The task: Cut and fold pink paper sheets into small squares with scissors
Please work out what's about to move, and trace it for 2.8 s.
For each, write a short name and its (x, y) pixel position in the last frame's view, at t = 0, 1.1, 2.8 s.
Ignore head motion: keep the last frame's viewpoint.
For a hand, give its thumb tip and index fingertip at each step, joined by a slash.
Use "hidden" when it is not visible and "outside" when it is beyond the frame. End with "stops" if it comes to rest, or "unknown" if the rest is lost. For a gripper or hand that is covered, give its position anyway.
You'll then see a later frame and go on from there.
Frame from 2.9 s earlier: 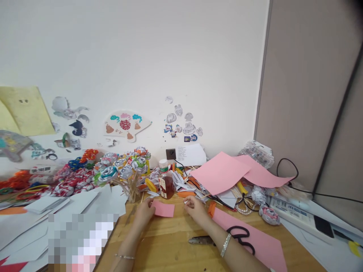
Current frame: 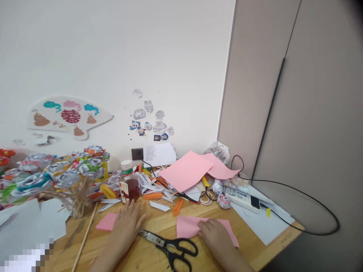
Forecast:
black scissors: (167, 245) (167, 245) (139, 234)
long pink paper offcut: (205, 229) (227, 174) (227, 174)
left hand: (143, 215)/(139, 203) (143, 214)/(138, 203) (154, 232)/(156, 230)
right hand: (204, 232)/(199, 230) (187, 181)/(190, 186) unknown

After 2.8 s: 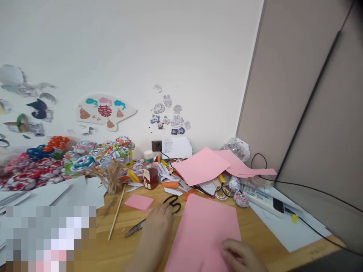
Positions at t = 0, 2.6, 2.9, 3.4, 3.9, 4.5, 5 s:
left hand: (172, 215)/(173, 213) (197, 271)/(197, 253) outside/(196, 249) outside/(188, 241) outside/(186, 243) outside/(185, 243) outside/(185, 243)

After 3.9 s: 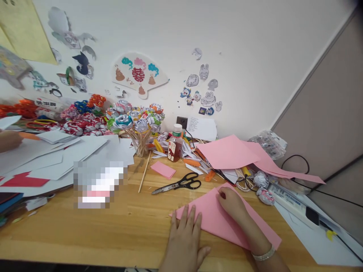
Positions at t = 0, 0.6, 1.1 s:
right hand: (220, 195)/(220, 199) (219, 195)/(219, 198) (220, 196)/(217, 190)

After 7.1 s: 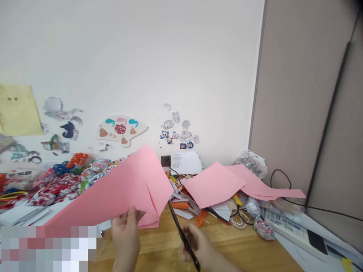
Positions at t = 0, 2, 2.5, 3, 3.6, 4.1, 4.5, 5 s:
large pink paper sheet: (126, 189) (122, 193) (133, 200) (135, 198) (136, 199) (134, 198) stops
left hand: (135, 203)/(134, 203) (152, 198)/(154, 214) (159, 209)/(163, 224) (159, 210)/(165, 227) (158, 212)/(162, 230) (159, 211)/(163, 227) stops
right hand: (179, 264)/(178, 230) (188, 268)/(183, 241) (192, 264)/(180, 249) (191, 266)/(179, 245) (190, 267)/(180, 252) (188, 262)/(181, 251) (189, 262)/(182, 246) (188, 261)/(182, 245)

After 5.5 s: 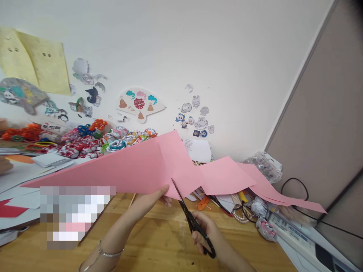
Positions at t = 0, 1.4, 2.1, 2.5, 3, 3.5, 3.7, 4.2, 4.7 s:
large pink paper sheet: (147, 167) (150, 169) (154, 171) (156, 171) (158, 173) (159, 174) (162, 176) (163, 176) (166, 178)
left hand: (170, 185)/(172, 200) (175, 189)/(177, 206) (178, 193)/(180, 209) (175, 188)/(180, 210) (178, 191)/(183, 213) (178, 190)/(184, 212) (180, 193)/(185, 218) (180, 193)/(187, 219) (182, 197)/(189, 223)
right hand: (191, 234)/(186, 221) (193, 234)/(186, 220) (194, 233)/(187, 221) (193, 232)/(187, 219) (196, 231)/(187, 220) (196, 229)/(188, 222) (194, 227)/(189, 222) (189, 222)/(190, 221) (191, 222)/(190, 220)

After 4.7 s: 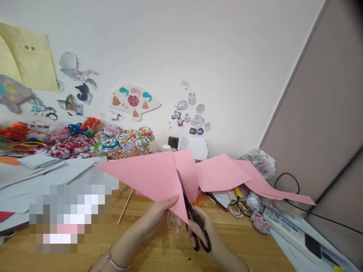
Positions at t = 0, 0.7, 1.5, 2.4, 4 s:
black scissors: (189, 208) (190, 209) (189, 207) (193, 207) (203, 199)
large pink paper sheet: (161, 178) (162, 177) (163, 176) (165, 180) (177, 187)
left hand: (177, 195)/(185, 221) (180, 196)/(187, 222) (172, 189)/(173, 186) (180, 194)/(182, 211) (190, 204)/(197, 217)
right hand: (187, 219)/(186, 218) (183, 223)/(185, 215) (190, 227)/(184, 216) (191, 206)/(184, 213) (196, 209)/(191, 201)

